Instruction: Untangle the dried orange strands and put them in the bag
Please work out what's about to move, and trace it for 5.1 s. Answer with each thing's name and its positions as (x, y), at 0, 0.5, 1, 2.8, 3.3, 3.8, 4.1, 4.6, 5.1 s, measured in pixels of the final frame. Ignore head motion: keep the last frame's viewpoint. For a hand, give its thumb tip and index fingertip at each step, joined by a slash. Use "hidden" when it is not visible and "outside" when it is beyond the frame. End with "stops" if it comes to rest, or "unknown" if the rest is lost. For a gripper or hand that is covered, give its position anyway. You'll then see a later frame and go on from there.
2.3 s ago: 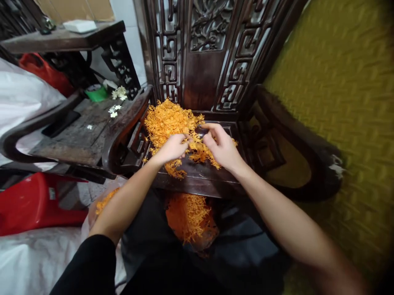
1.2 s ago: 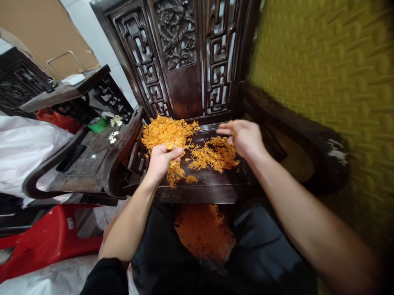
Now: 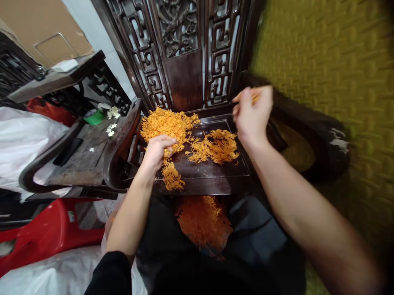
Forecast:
branching orange sprig: (171, 162) (188, 154) (192, 158) (177, 155) (177, 167) (181, 162) (178, 154) (188, 162) (178, 155)
handful of small orange florets: (251, 98) (240, 107) (232, 114) (215, 136) (213, 140) (211, 144) (210, 146) (208, 144) (201, 145)
left hand: (181, 138)/(177, 143) (185, 135)/(183, 134) (182, 144)/(175, 142) (154, 121)/(155, 129) (166, 127)/(168, 130) (146, 124)/(150, 129) (154, 125)/(159, 130) (187, 145)/(183, 133) (180, 142)/(177, 135)
right hand: (242, 92)/(232, 96) (189, 136)/(190, 138) (229, 107)/(235, 111) (212, 114)/(209, 136) unknown

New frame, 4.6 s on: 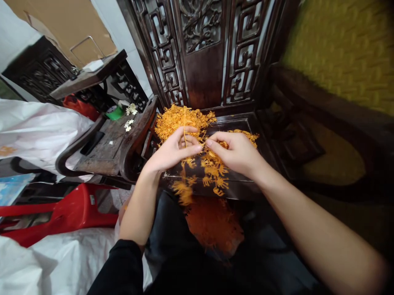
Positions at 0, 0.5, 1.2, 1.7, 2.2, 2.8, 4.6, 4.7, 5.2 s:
branching orange sprig: (200, 161) (190, 154) (200, 159) (207, 133) (182, 144) (186, 153) (184, 148) (172, 141) (180, 145)
handful of small orange florets: (224, 145) (216, 145) (214, 146) (223, 140) (231, 137) (292, 100) (216, 144) (249, 124) (217, 146)
left hand: (201, 145)/(198, 131) (193, 141)/(191, 133) (202, 151)/(199, 134) (205, 135)/(209, 125) (181, 131)/(178, 128) (189, 141)/(181, 137) (191, 143)/(175, 142) (178, 138)/(163, 139) (189, 138)/(174, 139)
right hand: (206, 142)/(208, 151) (201, 142)/(205, 143) (199, 143)/(204, 148) (207, 131)/(209, 139) (213, 129)/(208, 132) (272, 96)/(257, 110) (208, 133)/(208, 140) (246, 116)/(237, 121) (196, 140)/(195, 146)

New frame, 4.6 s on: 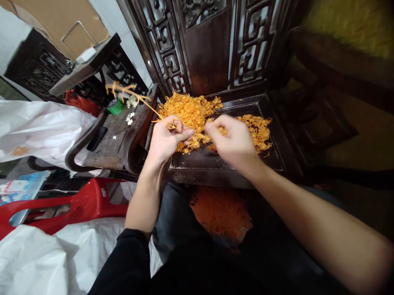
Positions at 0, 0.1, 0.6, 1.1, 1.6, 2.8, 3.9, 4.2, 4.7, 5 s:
branching orange sprig: (187, 138) (173, 131) (182, 134) (175, 129) (143, 119) (215, 117) (218, 149) (215, 155) (204, 152) (197, 142)
handful of small orange florets: (223, 131) (262, 104) (224, 132) (224, 132) (216, 143) (236, 128) hidden hidden (274, 111) (246, 125)
left hand: (194, 131)/(177, 132) (180, 126)/(163, 129) (192, 126)/(176, 128) (186, 118)/(170, 124) (145, 106)/(141, 120) (211, 133)/(207, 123) (202, 151)/(200, 150) (204, 152)/(201, 154) (192, 155)/(190, 154) (189, 144)/(186, 143)
right hand: (213, 119)/(214, 127) (259, 95)/(248, 102) (200, 127)/(199, 134) (214, 133)/(207, 130) (203, 141)/(206, 150) (211, 129)/(222, 139) (235, 116)/(229, 117) (211, 137)/(215, 145) (279, 75)/(269, 99) (234, 106)/(229, 102)

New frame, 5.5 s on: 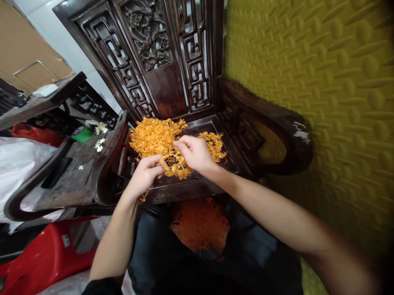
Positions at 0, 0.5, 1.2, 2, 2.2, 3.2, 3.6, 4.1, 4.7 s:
branching orange sprig: (171, 166) (168, 164) (179, 175) (165, 152) (171, 149) (169, 150) (176, 152) (172, 158) (171, 160)
handful of small orange florets: (199, 145) (198, 145) (203, 143) (203, 154) hidden hidden (194, 135) (218, 124) (188, 147)
left hand: (163, 170)/(162, 173) (160, 166)/(159, 169) (170, 174)/(164, 178) (172, 149)/(166, 145) (173, 151)/(167, 147) (174, 151)/(168, 150) (180, 156)/(173, 158) (170, 158)/(162, 155) (178, 169)/(179, 160)
right hand: (174, 140)/(179, 150) (187, 132)/(191, 134) (195, 122)/(197, 127) (186, 137)/(187, 146) (176, 145)/(181, 150) (172, 148)/(171, 143) (185, 135)/(185, 138) (207, 121)/(206, 122) (173, 148)/(175, 151)

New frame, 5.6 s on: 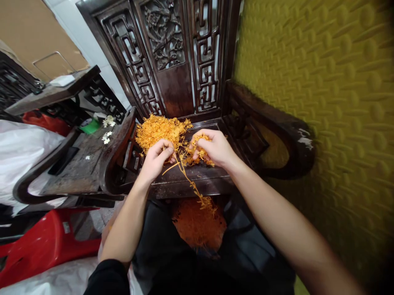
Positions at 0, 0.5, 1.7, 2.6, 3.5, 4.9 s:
branching orange sprig: (182, 164) (182, 160) (186, 153) (186, 163) (184, 154) (184, 159)
handful of small orange florets: (202, 146) (195, 160) (201, 140) (215, 133) (207, 137) (204, 142)
left hand: (175, 147)/(173, 152) (184, 152)/(186, 151) (188, 154)/(180, 152) (185, 153)/(178, 148) (183, 143)/(172, 144) (190, 152)/(181, 154)
right hand: (195, 143)/(192, 143) (182, 155)/(181, 156) (185, 136)/(188, 143) (203, 127)/(207, 130) (191, 135)/(194, 134) (188, 135)/(189, 139)

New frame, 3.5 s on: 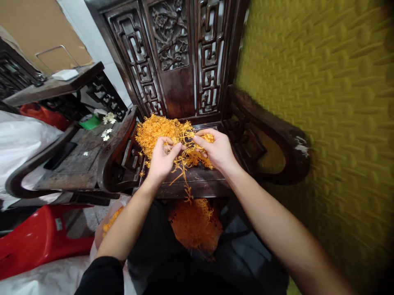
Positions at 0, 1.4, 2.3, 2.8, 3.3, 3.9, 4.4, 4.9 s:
branching orange sprig: (184, 155) (184, 159) (186, 164) (182, 159) (177, 159) (179, 168) (188, 172) (203, 224)
handful of small orange florets: (207, 139) (205, 144) (205, 137) (196, 146) (213, 139) (196, 154) (225, 133) (222, 143)
left hand: (184, 144)/(172, 144) (191, 153)/(181, 155) (189, 148)/(168, 151) (181, 142)/(166, 151) (177, 148)/(160, 154) (189, 162)/(172, 166) (195, 165)/(173, 165) (195, 237)/(205, 220)
right hand: (192, 137)/(195, 136) (189, 136)/(190, 140) (200, 125)/(203, 133) (180, 140)/(183, 147) (198, 133)/(203, 139) (181, 157)/(184, 157) (218, 120)/(222, 128) (215, 132)/(213, 130)

